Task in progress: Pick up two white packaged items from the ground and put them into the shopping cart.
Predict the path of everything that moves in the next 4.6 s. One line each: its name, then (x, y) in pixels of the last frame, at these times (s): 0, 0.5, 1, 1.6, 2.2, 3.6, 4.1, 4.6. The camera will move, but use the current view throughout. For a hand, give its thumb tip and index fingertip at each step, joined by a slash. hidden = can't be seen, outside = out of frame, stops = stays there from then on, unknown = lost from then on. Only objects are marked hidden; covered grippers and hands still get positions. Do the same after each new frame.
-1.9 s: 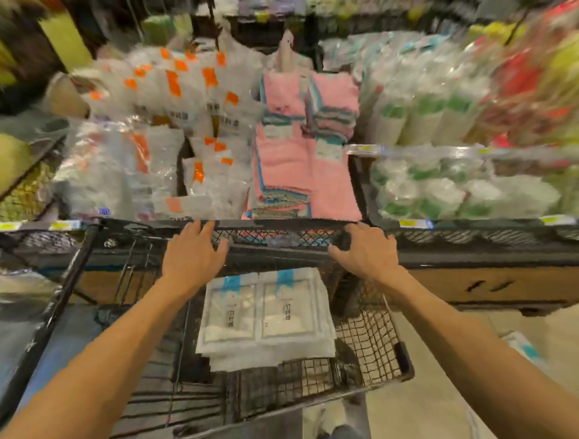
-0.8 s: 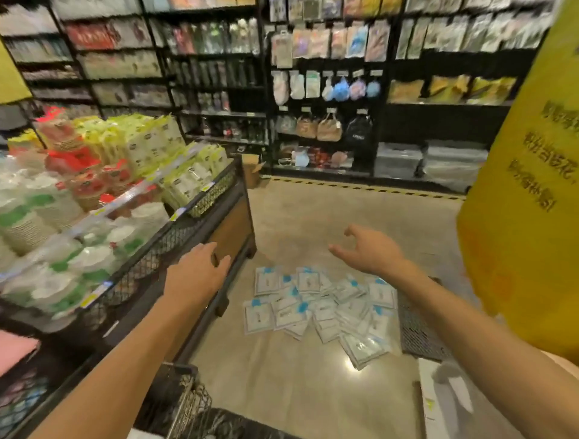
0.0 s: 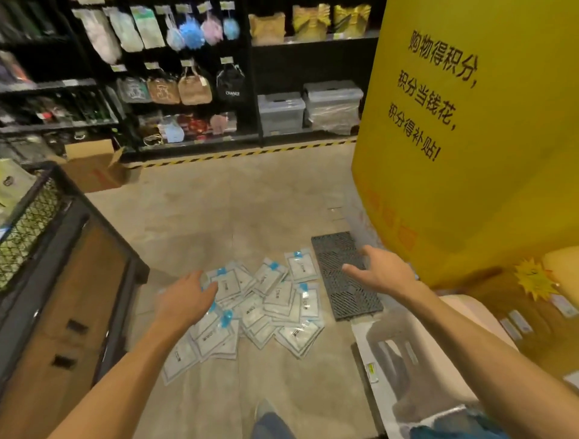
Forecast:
white cloth packet with blue tab: (279, 294) (279, 294) (279, 294) (279, 294) (278, 299) (185, 196) (87, 188) outside
white cloth packet with blue tab: (308, 301) (308, 301) (308, 301) (308, 301) (311, 301) (262, 176) (188, 153) (109, 229)
left hand: (215, 279)/(200, 267) (236, 233)/(227, 227) (261, 257)/(252, 255) (275, 294)/(260, 298) (270, 303)/(264, 307) (179, 218)/(169, 204) (94, 215)/(63, 206) (30, 384)/outside
right hand: (339, 264)/(361, 251) (335, 228)/(358, 226) (323, 241)/(339, 239) (310, 298)/(323, 297) (312, 300)/(316, 300) (270, 171)/(270, 168) (199, 145)/(196, 143) (114, 212)/(100, 213)

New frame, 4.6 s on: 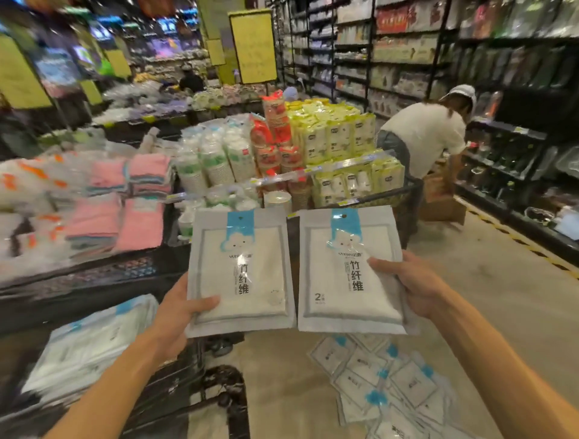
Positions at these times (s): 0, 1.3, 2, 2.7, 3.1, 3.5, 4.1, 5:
white cloth packet with blue tab: (241, 270) outside (35, 345) (64, 352) (50, 346) (50, 346) hidden hidden
white cloth packet with blue tab: (351, 270) (49, 295) (137, 326) (144, 340) (143, 341) (143, 341) (143, 341) hidden
left hand: (228, 299)/(215, 268) outside (17, 358)/(15, 355) (45, 364)/(36, 354) (24, 330)/(8, 326) (21, 273)/(8, 264) (152, 270)/(160, 250) (353, 340)/(359, 319)
right hand: (366, 265)/(365, 254) (24, 276)/(29, 271) (114, 307)/(119, 303) (120, 322)/(140, 304) (78, 300)/(99, 284) (75, 256)/(104, 242) (208, 288)/(251, 286) outside

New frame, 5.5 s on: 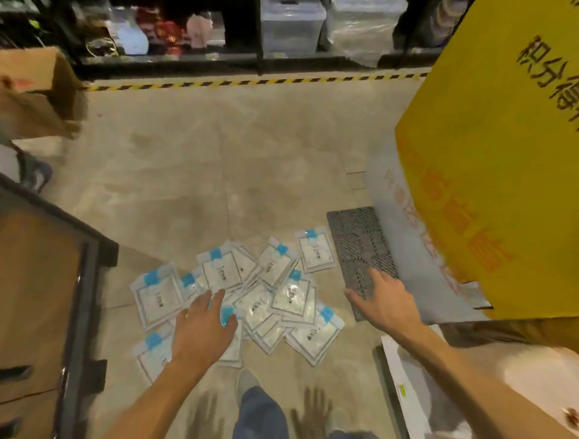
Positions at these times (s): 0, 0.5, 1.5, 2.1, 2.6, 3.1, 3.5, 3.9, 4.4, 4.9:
white cloth packet with blue tab: (256, 305) (256, 305) (254, 308) (214, 268) outside hidden hidden hidden hidden hidden
white cloth packet with blue tab: (291, 295) (291, 295) (305, 300) (299, 258) (212, 204) outside hidden hidden hidden hidden
left hand: (234, 313)/(219, 288) (248, 302)/(239, 290) (250, 308)/(245, 299) (207, 280)/(199, 268) outside unknown
right hand: (345, 289)/(366, 273) (302, 292)/(317, 280) (312, 303)/(314, 295) (309, 254)/(306, 246) (228, 194)/(222, 184) outside unknown

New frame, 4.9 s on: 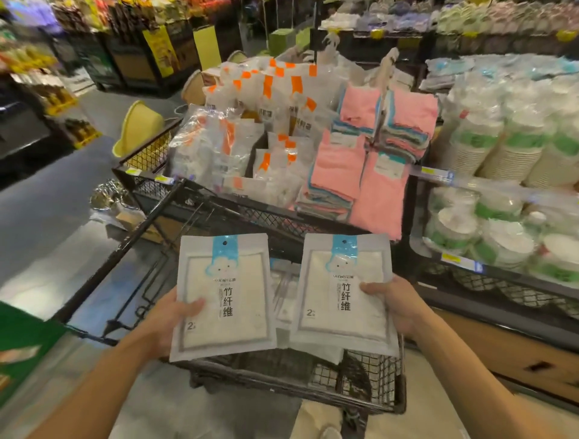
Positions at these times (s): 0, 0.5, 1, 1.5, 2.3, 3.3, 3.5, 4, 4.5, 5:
white cloth packet with blue tab: (224, 297) (245, 283) (256, 287) (262, 285) stops
white cloth packet with blue tab: (346, 292) (328, 310) (317, 310) (309, 313) stops
left hand: (206, 305)/(208, 289) (233, 285)/(232, 277) (246, 287)/(238, 272) (256, 275)/(252, 259) (390, 285)/(393, 260) outside outside outside outside outside
right hand: (360, 290)/(359, 274) (332, 290)/(335, 284) (318, 295)/(328, 296) (316, 282)/(337, 275) (489, 396)/(550, 414) unknown

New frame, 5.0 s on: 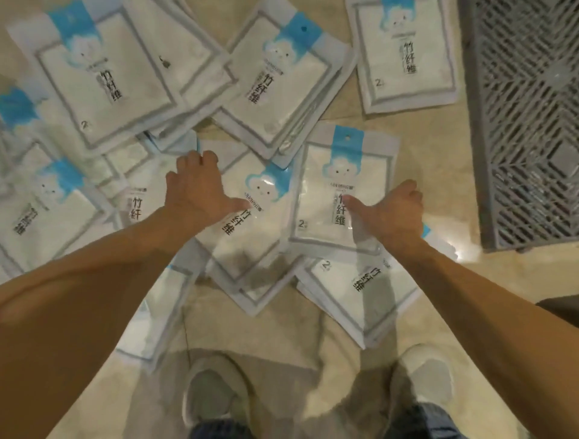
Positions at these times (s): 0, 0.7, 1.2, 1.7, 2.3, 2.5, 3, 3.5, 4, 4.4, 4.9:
white cloth packet with blue tab: (246, 217) (181, 194) hidden hidden hidden hidden hidden hidden hidden hidden hidden
white cloth packet with blue tab: (340, 192) (395, 175) hidden hidden hidden hidden hidden hidden hidden hidden hidden
left hand: (250, 207)/(212, 164) (144, 184)/(136, 142) unknown
right hand: (343, 197)/(400, 190) (424, 177)/(421, 159) unknown

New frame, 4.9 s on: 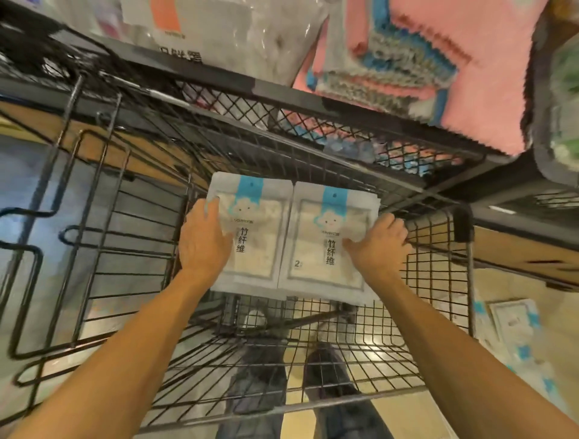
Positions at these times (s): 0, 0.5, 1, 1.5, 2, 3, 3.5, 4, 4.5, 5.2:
white cloth packet with blue tab: (248, 235) (260, 256) (260, 256) hidden hidden hidden hidden hidden hidden hidden
white cloth packet with blue tab: (463, 425) (463, 425) (463, 425) (463, 425) (463, 425) (463, 425) (463, 425) (463, 425) outside outside
left hand: (235, 231)/(216, 204) (279, 209)/(238, 165) outside outside outside outside outside (465, 424)/(484, 416) outside outside
right hand: (341, 239)/(379, 224) (414, 223)/(442, 185) outside unknown

